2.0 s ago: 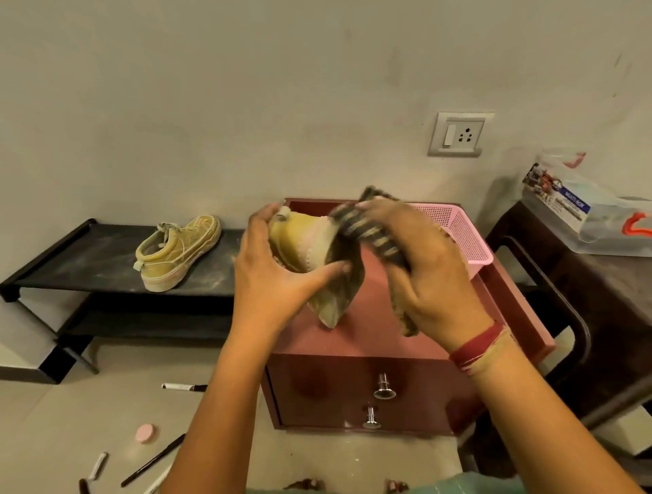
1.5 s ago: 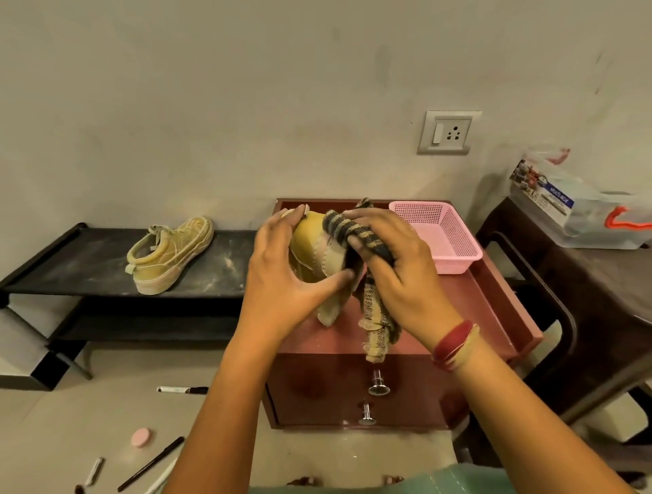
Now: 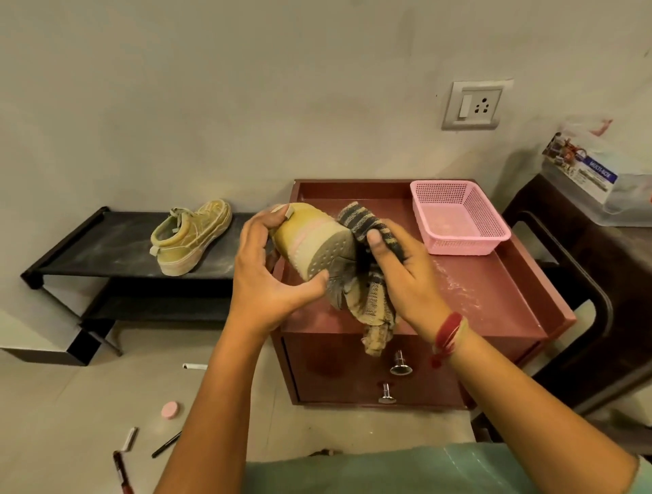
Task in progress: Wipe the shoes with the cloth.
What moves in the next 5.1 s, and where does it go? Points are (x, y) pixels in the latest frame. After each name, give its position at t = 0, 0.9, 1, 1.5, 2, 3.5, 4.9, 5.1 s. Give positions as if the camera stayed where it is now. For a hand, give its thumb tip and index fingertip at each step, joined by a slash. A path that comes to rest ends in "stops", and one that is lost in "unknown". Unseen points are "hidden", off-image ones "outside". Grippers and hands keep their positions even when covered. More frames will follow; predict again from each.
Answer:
yellow sneaker: (321, 250) (290, 264) (297, 266) (286, 269) (290, 267) (293, 272) (302, 271) (302, 271)
striped cloth: (369, 267) (326, 275) (340, 275) (327, 277) (338, 268) (353, 278) (384, 298) (381, 293)
left hand: (324, 269)/(289, 213) (299, 297)/(254, 218) (303, 297)/(257, 224) (307, 299)/(263, 234) (308, 291)/(264, 229) (294, 301)/(254, 240) (301, 297)/(258, 239) (299, 296)/(257, 241)
right hand: (362, 232)/(350, 220) (308, 271)/(299, 251) (326, 257)/(319, 244) (307, 281)/(293, 258) (321, 263)/(311, 241) (339, 284)/(321, 263) (371, 261)/(365, 246) (369, 260)/(364, 248)

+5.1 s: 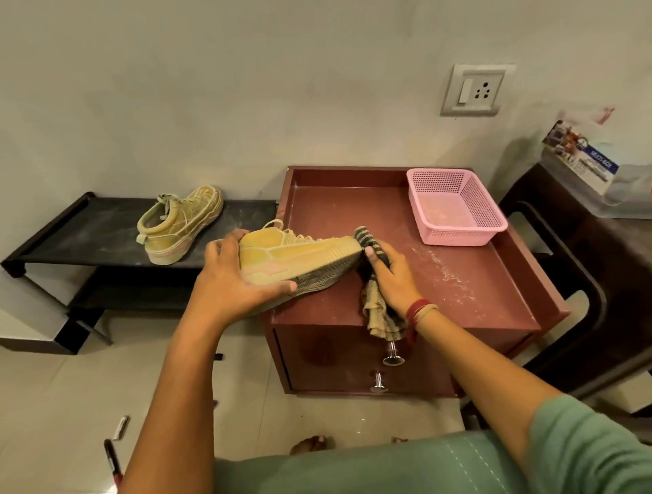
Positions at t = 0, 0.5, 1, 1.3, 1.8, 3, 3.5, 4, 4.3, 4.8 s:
yellow sneaker: (296, 261) (297, 259) (292, 260) (292, 260) (292, 263) (273, 249) (272, 258) (284, 262) (291, 264) (297, 264)
striped cloth: (377, 283) (382, 280) (371, 281) (376, 277) (373, 282) (311, 265) (314, 267) (346, 259) (382, 267) (379, 268)
left hand: (294, 287)/(250, 229) (295, 286)/(251, 226) (287, 288)/(249, 226) (284, 293)/(248, 228) (281, 308)/(252, 232) (286, 294)/(243, 203) (276, 298)/(242, 221) (279, 308)/(243, 226) (278, 308)/(244, 230) (277, 313)/(255, 233)
right hand: (365, 249)/(360, 237) (377, 243)/(371, 239) (363, 242)/(355, 231) (373, 238)/(364, 233) (368, 244)/(359, 239) (304, 281)/(293, 240) (305, 280)/(293, 242) (335, 273)/(324, 246) (388, 240)/(381, 239) (381, 241)/(374, 239)

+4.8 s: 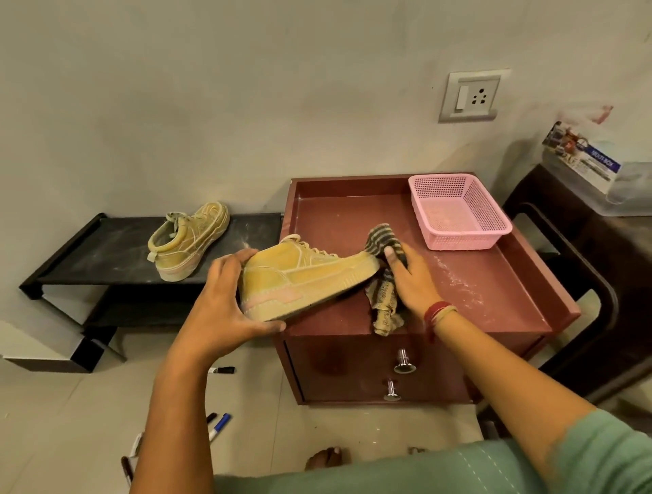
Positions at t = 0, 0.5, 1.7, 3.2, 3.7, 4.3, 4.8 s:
yellow sneaker: (303, 277) (301, 279) (282, 230) (302, 279) (289, 274) stops
striped cloth: (384, 277) (377, 293) (313, 261) (371, 296) (354, 271) (352, 269) (374, 284)
left hand: (285, 327)/(261, 248) (285, 329)/(264, 249) (326, 278)/(285, 195) (288, 321)/(262, 241) (277, 319)/(247, 250) (274, 319)/(243, 249) (272, 317)/(247, 249)
right hand: (385, 250)/(378, 248) (368, 270)/(363, 254) (313, 290)/(291, 255) (373, 264)/(366, 263) (346, 278)/(339, 249) (344, 269)/(340, 245) (370, 248)/(362, 247)

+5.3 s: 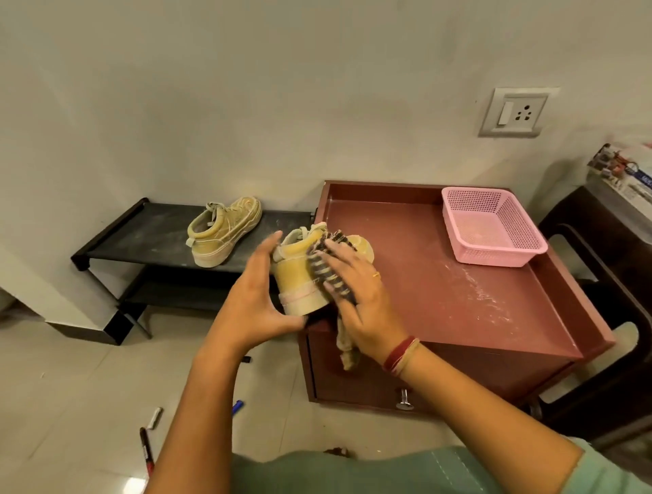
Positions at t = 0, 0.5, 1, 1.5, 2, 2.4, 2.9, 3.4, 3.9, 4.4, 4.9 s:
yellow sneaker: (309, 269) (308, 264) (312, 266) (315, 268) (297, 243) (260, 233) (261, 226) (284, 230) stops
striped cloth: (336, 280) (345, 288) (372, 294) (384, 286) (444, 294) (422, 304) (403, 295) (403, 295) (403, 295) (403, 295) (399, 290)
left hand: (311, 316)/(287, 231) (306, 313)/(286, 242) (296, 317)/(280, 245) (296, 318)/(280, 246) (299, 303)/(257, 232) (276, 283)/(228, 229) (272, 266)/(248, 227) (277, 275)/(275, 233) (279, 276)/(273, 233) (206, 283)/(202, 229) (202, 268)/(194, 233)
right hand: (330, 281)/(320, 244) (346, 311)/(324, 279) (375, 275)/(370, 251) (388, 256)/(386, 247) (416, 278)/(407, 253) (368, 312)/(376, 282) (355, 297)/(357, 268) (351, 287)/(354, 262) (348, 282)/(352, 254) (347, 282)/(353, 268) (361, 280)/(350, 269)

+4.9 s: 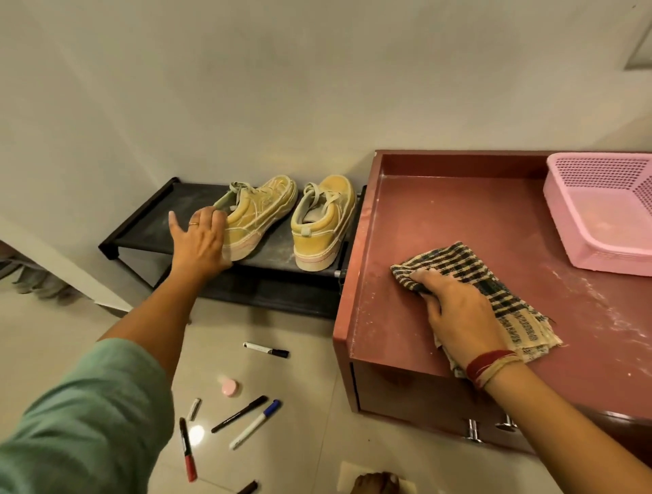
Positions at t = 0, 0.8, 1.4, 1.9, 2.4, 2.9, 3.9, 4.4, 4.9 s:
yellow sneaker: (253, 216) (612, 236) (518, 376) (494, 363) (513, 352) (509, 358) (499, 378) (452, 364) (440, 377)
striped cloth: (477, 300) (573, 288) (498, 296) (490, 288) (534, 279) (523, 300) (500, 291) (481, 302) (468, 303)
left hand: (229, 261)/(218, 220) (432, 309)/(413, 156) (470, 391)/(438, 236) (489, 383)/(449, 245) (504, 387)/(464, 247) (497, 392)/(453, 245) (474, 396)/(435, 255) (431, 391)/(389, 266) (414, 400)/(385, 277)
right hand: (427, 291)/(411, 274) outside (528, 281)/(505, 246) (465, 295)/(454, 242) (567, 316)/(513, 266) (570, 328)/(501, 274) (519, 322)/(460, 267) (495, 305)/(444, 256) (468, 289)/(424, 246)

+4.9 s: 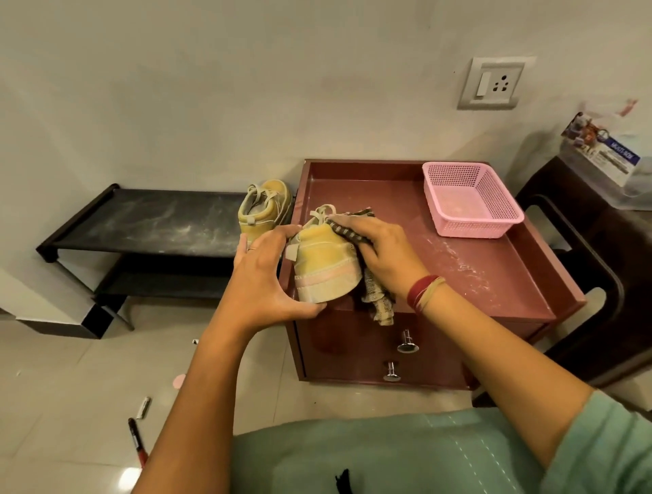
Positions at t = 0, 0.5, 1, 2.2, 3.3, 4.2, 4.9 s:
yellow sneaker: (326, 255) (312, 253) (305, 253) (315, 251) (319, 258) (320, 257) (330, 249)
striped cloth: (367, 257) (365, 259) (343, 253) (347, 250) (351, 259) (360, 272) (420, 263)
left hand: (327, 303)/(306, 232) (304, 301)/(282, 224) (313, 297)/(282, 230) (304, 294)/(286, 219) (307, 304)/(303, 227) (306, 301)/(302, 224) (300, 292)/(294, 222)
right hand: (358, 237)/(330, 212) (354, 237)/(339, 209) (339, 274)/(309, 252) (341, 252)/(321, 230) (334, 248)/(313, 229) (354, 263)/(324, 247) (421, 227)/(401, 207)

